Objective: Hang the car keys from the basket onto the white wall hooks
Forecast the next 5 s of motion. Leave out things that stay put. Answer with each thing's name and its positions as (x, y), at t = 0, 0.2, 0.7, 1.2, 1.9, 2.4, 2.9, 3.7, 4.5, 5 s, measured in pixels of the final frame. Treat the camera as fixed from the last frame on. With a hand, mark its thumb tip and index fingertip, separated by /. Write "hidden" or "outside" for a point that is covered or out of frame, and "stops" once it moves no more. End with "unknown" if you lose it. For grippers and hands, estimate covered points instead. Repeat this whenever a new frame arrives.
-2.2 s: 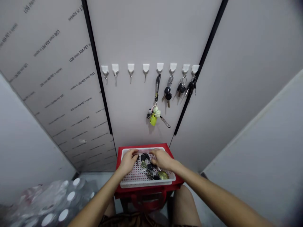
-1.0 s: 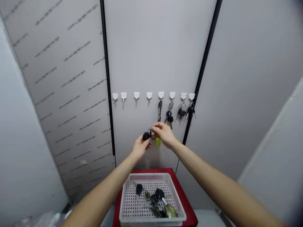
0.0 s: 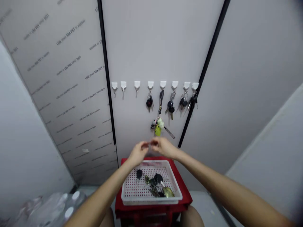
metal key bunch with brass charm: (163, 191) (155, 187) (152, 186) (153, 174) (144, 150) (132, 114) (134, 97) (133, 105) stops
black-headed keys with silver blades: (157, 180) (157, 180) (157, 180) (157, 180) (157, 180) (157, 180) (157, 180) (155, 180) (137, 149) (121, 102)
left hand: (147, 149)/(149, 144) (148, 185)/(151, 179) (146, 190)/(151, 182) (151, 179)/(153, 168) (146, 151)/(147, 147) (132, 111)/(135, 113) (136, 104)/(136, 100) (146, 180)/(149, 175) (136, 147)/(136, 144) (124, 108)/(120, 102)
right hand: (154, 147)/(150, 144) (162, 188)/(156, 184) (158, 194)/(159, 195) (153, 163)/(154, 167) (145, 138)/(146, 141) (138, 101)/(138, 102) (139, 89)/(138, 88) (160, 181)/(154, 177) (140, 144)/(140, 147) (125, 97)/(125, 96)

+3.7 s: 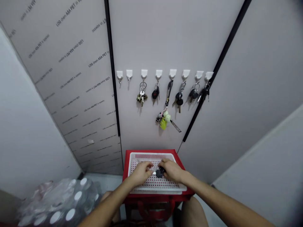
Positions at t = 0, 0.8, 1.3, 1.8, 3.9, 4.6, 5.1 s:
black-headed keys with silver blades: (160, 172) (144, 141) (128, 93) (126, 88) hidden (129, 90) (129, 90)
small black key bunch: (143, 165) (143, 165) (143, 165) (143, 165) (117, 86) (120, 88) (120, 88)
left hand: (151, 171)/(154, 167) (142, 139)/(142, 137) (130, 99)/(126, 92) (126, 93)/(125, 88) (115, 91)/(119, 87) (138, 124)/(133, 112) (169, 115)/(153, 89)
right hand: (164, 173)/(159, 169) (146, 137)/(146, 140) (131, 87)/(131, 86) (131, 84)/(128, 80) (120, 82)/(117, 82) (149, 127)/(148, 116) (169, 110)/(183, 86)

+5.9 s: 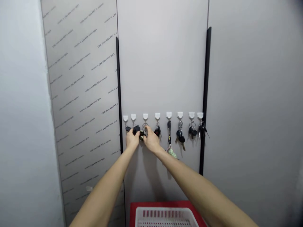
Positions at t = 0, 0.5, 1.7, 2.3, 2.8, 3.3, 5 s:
black oval-headed key bunch: (158, 131) (158, 131) (158, 131) (161, 130) (162, 115) (160, 120) hidden
metal key bunch with brass charm: (144, 134) (144, 134) outside stops
black-headed keys with silver blades: (136, 130) (130, 119) outside outside hidden hidden hidden
lanyard keychain with neon green tag: (171, 152) (171, 152) (171, 152) (188, 154) (174, 226) outside outside
black car keys with chain clasp: (180, 136) (180, 136) (180, 136) (180, 136) (180, 136) (178, 135) outside
black key bunch with long blades: (202, 129) (202, 129) (202, 129) (202, 129) (202, 129) (202, 129) (202, 117)
left hand: (138, 132)/(136, 131) (132, 119)/(129, 121) (162, 144)/(158, 140) (164, 129)/(160, 129) (161, 114)/(162, 113) (157, 117)/(158, 117) unknown
right hand: (145, 136)/(145, 127) (146, 121)/(142, 120) (173, 143)/(172, 138) (173, 124)/(171, 128) (168, 195)/(169, 201) (180, 131)/(180, 131) (205, 122)/(203, 121)

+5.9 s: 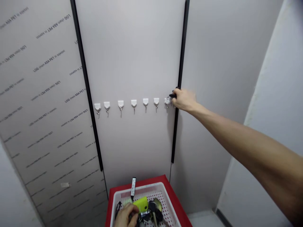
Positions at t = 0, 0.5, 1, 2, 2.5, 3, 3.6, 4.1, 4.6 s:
lanyard keychain with neon green tag: (140, 204) (140, 204) (140, 204) (140, 204) (140, 206) (141, 211) stops
black car keys with chain clasp: (154, 211) (154, 211) (154, 211) (153, 205) (152, 201) (149, 187) (152, 184) (160, 181) (172, 144)
black key bunch with long blades: (173, 96) (150, 185) hidden hidden hidden hidden (155, 202) stops
left hand: (137, 216)/(139, 218) (135, 217)/(139, 219) (143, 152)/(145, 170) (135, 209)/(136, 201) (135, 205)/(136, 203) (148, 197)/(148, 184) (145, 186)/(150, 186) (157, 169)/(161, 170) (168, 146)/(168, 140)
right hand: (174, 99)/(173, 96) (155, 193)/(151, 192) (164, 146)/(161, 164) (151, 209)/(151, 202) (153, 209)/(150, 208) (153, 184)/(152, 182) (157, 177)/(156, 176) (161, 172)/(158, 177) (173, 135)/(172, 134)

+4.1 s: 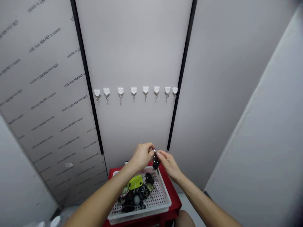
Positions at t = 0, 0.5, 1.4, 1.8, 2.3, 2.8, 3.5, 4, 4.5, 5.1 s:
black car keys with chain clasp: (155, 161) (168, 131) (174, 111) stops
black key bunch with long blades: (150, 178) (150, 178) (150, 178) (150, 178) (148, 179) (147, 181) (147, 179) (142, 173) (150, 141) (149, 147)
left hand: (153, 151)/(156, 153) (164, 131)/(165, 127) (147, 161)/(149, 158) (138, 188)/(142, 181) (138, 190)/(142, 184) (138, 191)/(142, 186) (138, 191)/(142, 187) (145, 178)/(144, 163) (150, 144)/(152, 143) (147, 146)/(147, 146)
right hand: (156, 154)/(153, 158) (170, 122)/(169, 121) (174, 106)/(176, 104) (149, 184)/(144, 179) (149, 177)/(147, 177) (150, 180)/(148, 180) (149, 181)/(147, 179) (143, 170)/(144, 173) (152, 136)/(152, 137) (150, 148)/(149, 147)

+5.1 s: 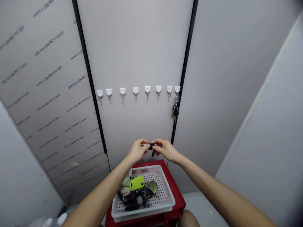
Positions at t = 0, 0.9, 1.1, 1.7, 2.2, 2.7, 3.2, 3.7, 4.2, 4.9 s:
metal key bunch with brass charm: (151, 189) (151, 189) (151, 189) (151, 189) (150, 182) (150, 167) (145, 174) (145, 166) (144, 166) (155, 131)
black key bunch with long blades: (151, 147) (170, 97) (167, 100) (168, 104) stops
left hand: (149, 146)/(150, 145) (167, 106)/(167, 99) (165, 111)/(166, 106) (132, 177)/(134, 174) (135, 184)/(138, 180) (144, 179)/(145, 169) (140, 172)/(143, 171) (146, 157)/(145, 156) (141, 154)/(139, 153) (156, 131)/(157, 125)
right hand: (153, 148)/(151, 146) (173, 92)/(172, 91) (173, 95)/(171, 94) (147, 192)/(145, 184) (152, 186)/(151, 184) (151, 173)/(149, 167) (153, 170)/(153, 171) (146, 176)/(144, 177) (146, 161)/(148, 164) (157, 117)/(158, 119)

